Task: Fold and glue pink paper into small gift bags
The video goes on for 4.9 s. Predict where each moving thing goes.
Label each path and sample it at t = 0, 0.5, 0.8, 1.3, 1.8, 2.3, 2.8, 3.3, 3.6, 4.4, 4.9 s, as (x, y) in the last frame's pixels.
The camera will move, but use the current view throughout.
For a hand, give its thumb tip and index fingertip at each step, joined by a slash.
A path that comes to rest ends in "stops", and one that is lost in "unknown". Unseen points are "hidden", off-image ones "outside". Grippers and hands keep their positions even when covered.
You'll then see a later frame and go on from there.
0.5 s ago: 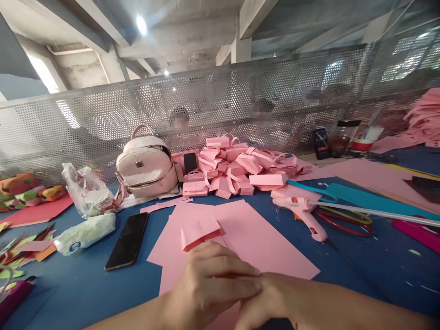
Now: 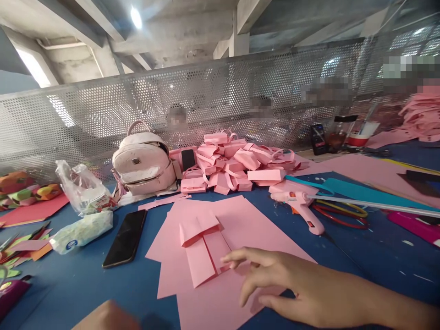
half-folded pink paper bag: (205, 247) (205, 247) (205, 247) (205, 247) (205, 247) (205, 253) (207, 243) (208, 240) (207, 237) (211, 242) (207, 238)
pink hot glue gun: (298, 204) (298, 204) (298, 204) (298, 204) (298, 204) (298, 204) (297, 204) (285, 209) (266, 210) (256, 195) (251, 203)
right hand: (271, 301)/(243, 316) (265, 297)/(246, 322) outside outside (260, 304)/(244, 324) (343, 235)/(343, 234) (303, 218)/(304, 220) (287, 220)/(286, 220) (269, 222)/(271, 225) (255, 204)/(256, 208) (255, 211)/(256, 218)

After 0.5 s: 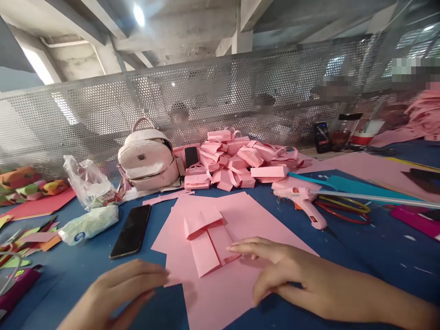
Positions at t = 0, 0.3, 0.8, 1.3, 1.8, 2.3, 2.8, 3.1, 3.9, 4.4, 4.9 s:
half-folded pink paper bag: (210, 241) (210, 241) (210, 241) (210, 241) (211, 244) (213, 236) (213, 232) (213, 229) (216, 236) (212, 231) (212, 236)
pink hot glue gun: (300, 200) (300, 200) (300, 200) (300, 200) (300, 200) (301, 199) (291, 202) (271, 203) (261, 190) (257, 196) (223, 227)
right hand: (271, 285)/(253, 307) (285, 314)/outside (271, 316)/outside (267, 290)/(251, 308) (347, 229)/(348, 228) (308, 213)/(308, 215) (292, 214)/(290, 214) (274, 215)/(276, 219) (260, 199)/(260, 203) (260, 206)/(261, 213) (234, 240)/(217, 223)

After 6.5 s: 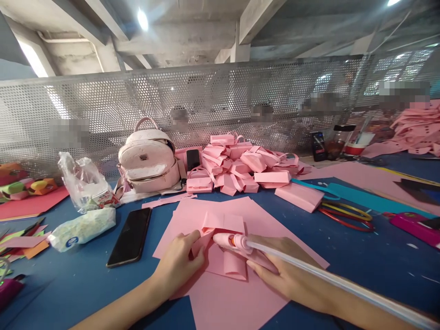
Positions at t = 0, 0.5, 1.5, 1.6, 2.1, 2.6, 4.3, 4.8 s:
half-folded pink paper bag: (223, 249) (222, 247) (219, 241) (219, 241) (223, 243) (224, 244) stops
pink hot glue gun: (239, 246) (249, 237) (263, 227) (265, 227) (258, 227) (264, 221) hidden hidden
left hand: (197, 249)/(195, 252) (197, 250)/(195, 254) (189, 248)/(201, 241) (190, 248)/(205, 240) (204, 249)/(213, 246) (201, 243)/(213, 248) (208, 254)/(218, 254) (208, 251)/(218, 253)
right hand: (248, 258)/(226, 238) (256, 251)/(238, 238) (271, 238)/(268, 235) (272, 238)/(269, 235) (266, 242)/(262, 236) (267, 233)/(270, 238) unknown

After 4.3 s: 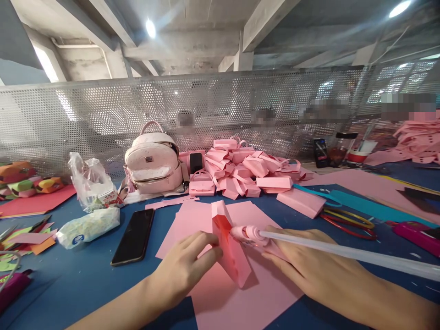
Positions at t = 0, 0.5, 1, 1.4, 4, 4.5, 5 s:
half-folded pink paper bag: (230, 247) (229, 247) (228, 246) (227, 243) (223, 239) (219, 237) (220, 232)
pink hot glue gun: hidden hidden (255, 238) (261, 235) (301, 211) stops
left hand: (211, 254)/(221, 256) (212, 252)/(221, 255) (211, 251)/(220, 252) (208, 248)/(218, 252) (213, 262)/(216, 263) (220, 260)/(225, 260) (219, 253)/(226, 249)

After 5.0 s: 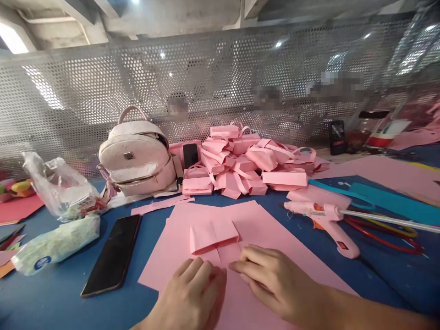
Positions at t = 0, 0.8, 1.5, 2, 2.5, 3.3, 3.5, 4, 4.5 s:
left hand: (215, 283)/(225, 274) (214, 284)/(223, 271) (217, 284)/(223, 276) (223, 304)/(220, 269) (213, 281)/(219, 271) (215, 281)/(220, 272) (217, 285)/(221, 271) (216, 283)/(224, 273) (225, 297)/(221, 270)
right hand: (245, 270)/(233, 277) (245, 264)/(225, 260) (237, 272)/(220, 254) (239, 270)/(223, 259) (238, 272)/(220, 264) (243, 268)/(222, 248) (241, 271)/(220, 248) (239, 273)/(218, 255) (238, 276)/(218, 260)

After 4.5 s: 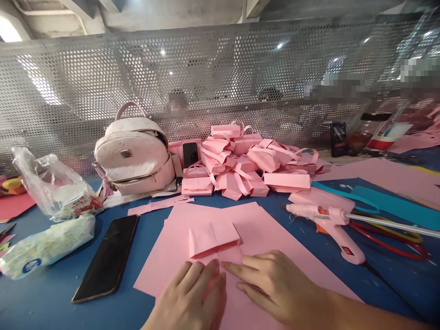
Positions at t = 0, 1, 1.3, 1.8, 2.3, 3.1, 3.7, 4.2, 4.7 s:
half-folded pink paper bag: (217, 253) (219, 255) (220, 255) (219, 255) (220, 257) (222, 257) (223, 261) stops
left hand: (227, 306)/(222, 276) (211, 290)/(219, 280) (214, 291)/(226, 270) (223, 297)/(226, 269) (213, 293)/(220, 282) (212, 289)/(220, 287) (214, 290)/(227, 279) (217, 283)/(226, 296) (224, 278)/(224, 289)
right hand: (239, 283)/(219, 265) (244, 283)/(227, 276) (245, 276)/(228, 269) (243, 266)/(224, 259) (240, 271)/(224, 256) (249, 275)/(230, 274) (249, 276)/(226, 264) (247, 275)/(228, 271) (244, 275)/(226, 269)

